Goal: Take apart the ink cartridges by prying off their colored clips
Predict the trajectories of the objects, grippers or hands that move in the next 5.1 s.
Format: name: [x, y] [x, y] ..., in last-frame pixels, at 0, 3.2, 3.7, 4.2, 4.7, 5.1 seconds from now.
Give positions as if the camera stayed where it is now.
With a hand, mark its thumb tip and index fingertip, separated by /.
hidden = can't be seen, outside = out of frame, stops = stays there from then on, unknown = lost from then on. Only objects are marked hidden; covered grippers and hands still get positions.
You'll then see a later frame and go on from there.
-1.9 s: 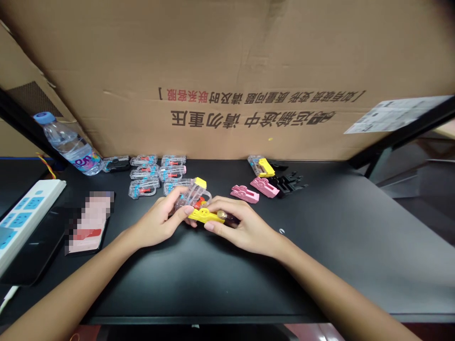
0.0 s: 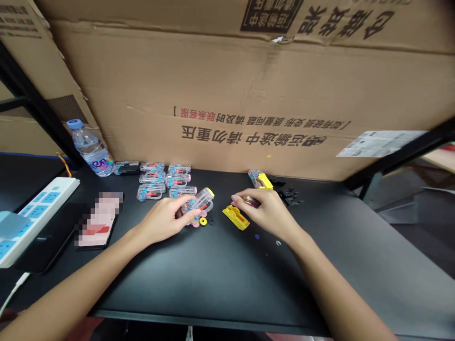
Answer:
clear cartridge with yellow cap: [200, 202] [203, 173] stops
clear cartridge with yellow cap: [255, 178] [236, 177] [202, 210] [184, 213] [189, 230] [191, 228]
yellow plastic clip: [265, 181] [243, 177] [212, 215] [208, 220] [209, 236] [210, 233]
purple-handled screwdriver: [247, 201] [269, 178] [227, 214] [229, 222] [231, 215] [232, 216]
left hand: [200, 211]/[199, 203] [295, 300]/[288, 290] [203, 215]/[204, 205] [202, 232]/[192, 217] [201, 246]/[194, 235] [203, 245]/[205, 228]
right hand: [231, 199]/[233, 205] [243, 184]/[247, 177] [203, 218]/[203, 212] [208, 226]/[205, 216] [232, 202]/[220, 215] [224, 208]/[220, 219]

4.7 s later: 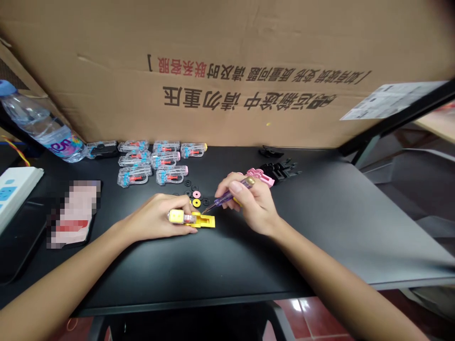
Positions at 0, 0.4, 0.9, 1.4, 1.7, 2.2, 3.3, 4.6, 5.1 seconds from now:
clear cartridge with yellow cap: [181, 217] [181, 214] [181, 215] [181, 213] [180, 213] [178, 209] [175, 202] stops
yellow plastic clip: [203, 221] [204, 218] [205, 218] [204, 216] [204, 216] [200, 207] [195, 194] [197, 201] [197, 201]
purple-handled screwdriver: [229, 196] [230, 198] [228, 197] [222, 195] [220, 198] [226, 198] [219, 205] [232, 195] [232, 195]
left hand: [195, 230]/[187, 220] [198, 230]/[199, 211] [198, 228]/[198, 211] [197, 226]/[199, 208] [197, 225]/[200, 207] [195, 218]/[197, 201] [189, 205]/[192, 187] [191, 211]/[194, 196] [191, 209]/[193, 194]
right hand: [229, 181]/[215, 197] [221, 189]/[215, 202] [214, 191]/[215, 206] [208, 201]/[206, 205] [205, 203]/[211, 205] [212, 203]/[209, 204] [203, 213]/[202, 200] [215, 193]/[214, 196] [218, 192]/[215, 195]

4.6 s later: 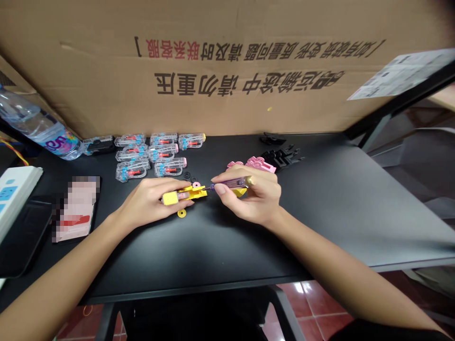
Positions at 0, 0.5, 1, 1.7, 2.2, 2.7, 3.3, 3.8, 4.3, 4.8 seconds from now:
clear cartridge with yellow cap: [175, 197] [173, 196] [151, 171] [142, 164] [145, 165] [153, 168] [182, 174] [188, 184] [192, 191] [186, 180]
yellow plastic clip: [196, 192] [196, 192] [180, 167] [173, 163] [175, 164] [183, 171] [201, 190] [203, 203] [202, 206] [202, 197]
purple-handled screwdriver: [230, 184] [231, 183] [209, 199] [210, 175] [208, 177] [226, 170] [213, 189] [232, 199] [226, 206] [236, 194]
left hand: [191, 202]/[193, 187] [190, 200]/[191, 185] [178, 173]/[165, 160] [169, 162]/[152, 150] [172, 164]/[155, 152] [178, 172]/[159, 162] [189, 186]/[183, 172] [188, 193]/[193, 186] [190, 197]/[197, 188] [184, 188]/[188, 180]
right hand: [213, 183]/[211, 186] [216, 182]/[213, 185] [200, 200]/[197, 204] [203, 177]/[200, 174] [200, 180]/[196, 175] [216, 167]/[212, 174] [200, 194]/[196, 192] [206, 195]/[203, 197] [209, 197]/[213, 210] [208, 190]/[204, 186]

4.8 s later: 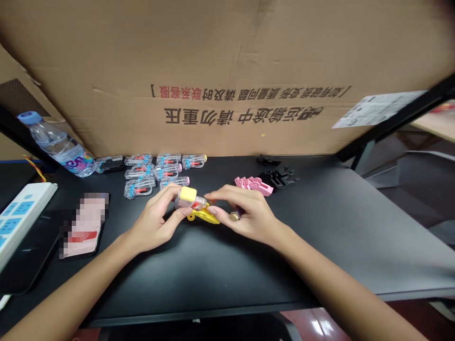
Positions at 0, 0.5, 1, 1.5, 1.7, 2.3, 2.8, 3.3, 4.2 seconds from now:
clear cartridge with yellow cap: [190, 199] [186, 190] [186, 190] [195, 209] [196, 212] [200, 219] [180, 201] [183, 189] [212, 173]
yellow plastic clip: [205, 216] [203, 209] [204, 208] [206, 222] [206, 220] [207, 216] [208, 204] [223, 205] [224, 204]
purple-handled screwdriver: [235, 214] [225, 220] [227, 219] [235, 220] [235, 223] [235, 229] [236, 215] [243, 188] [233, 169]
left hand: [189, 207]/[192, 199] [188, 200]/[187, 193] [188, 201]/[188, 195] [194, 216]/[195, 208] [194, 219]/[197, 208] [192, 220]/[200, 209] [184, 206]/[182, 196] [188, 199]/[184, 184] [186, 206]/[191, 200]
right hand: [210, 209]/[206, 205] [202, 216]/[199, 212] [203, 215]/[199, 211] [210, 214]/[202, 211] [212, 214]/[204, 214] [213, 214]/[207, 215] [220, 201]/[220, 208] [232, 185]/[236, 193] [219, 168]/[220, 160]

